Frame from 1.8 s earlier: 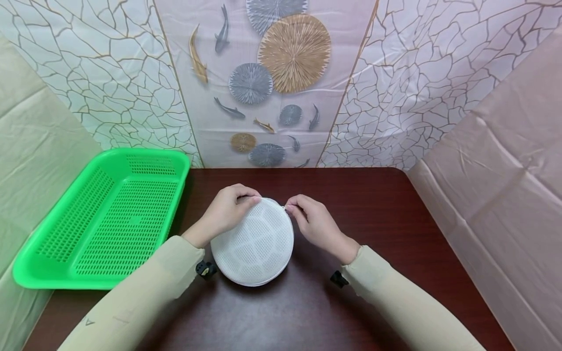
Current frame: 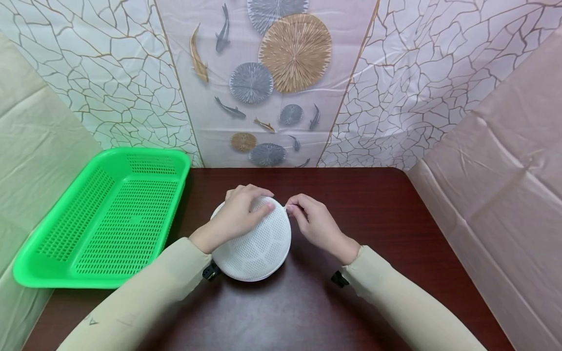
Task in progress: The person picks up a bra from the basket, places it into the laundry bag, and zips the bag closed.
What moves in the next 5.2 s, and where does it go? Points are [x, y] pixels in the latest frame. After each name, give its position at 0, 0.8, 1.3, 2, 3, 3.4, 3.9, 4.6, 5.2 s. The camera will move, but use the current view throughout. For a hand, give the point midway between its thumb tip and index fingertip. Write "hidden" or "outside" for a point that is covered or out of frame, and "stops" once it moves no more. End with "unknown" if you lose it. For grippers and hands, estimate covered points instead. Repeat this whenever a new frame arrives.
left hand: [280, 201] [277, 206] [274, 203] [276, 206] [275, 205] [273, 202] [270, 194] [278, 201] [278, 206]

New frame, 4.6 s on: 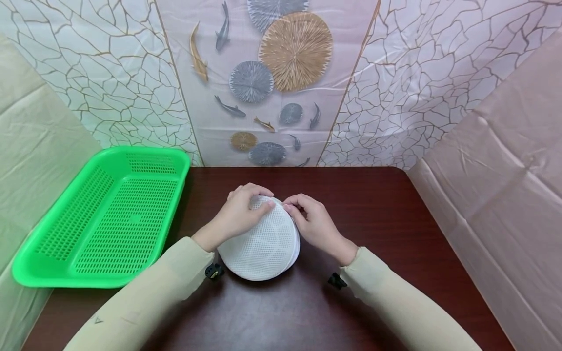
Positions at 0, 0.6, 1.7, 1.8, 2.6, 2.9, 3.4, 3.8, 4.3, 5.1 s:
left hand: [278, 201] [278, 205] [274, 201] [273, 201] [271, 199] [270, 199] [271, 199] [267, 196] [262, 194] [280, 206]

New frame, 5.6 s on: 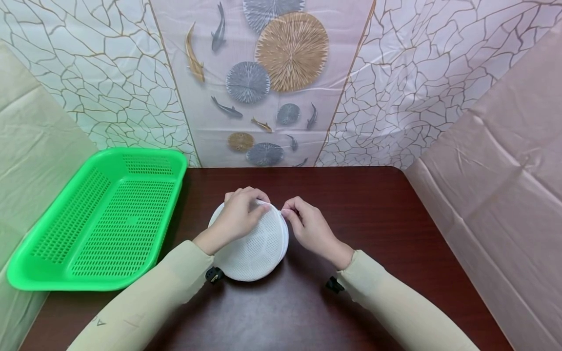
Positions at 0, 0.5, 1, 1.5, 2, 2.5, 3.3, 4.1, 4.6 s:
left hand: [275, 204] [271, 201] [264, 197] [257, 195] [259, 196] [280, 210] [276, 208] [270, 204] [267, 200]

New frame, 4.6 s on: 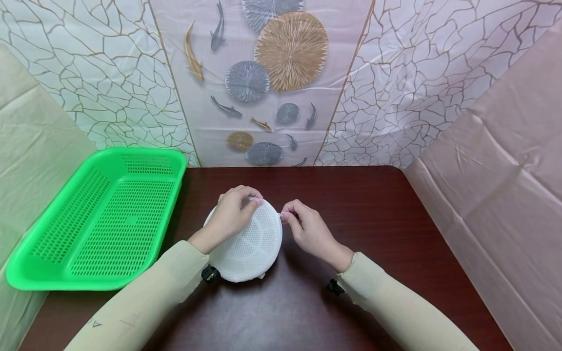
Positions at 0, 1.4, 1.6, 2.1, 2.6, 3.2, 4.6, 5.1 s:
left hand: [267, 200] [278, 207] [279, 210] [276, 210] [272, 206] [266, 201] [270, 206] [270, 206]

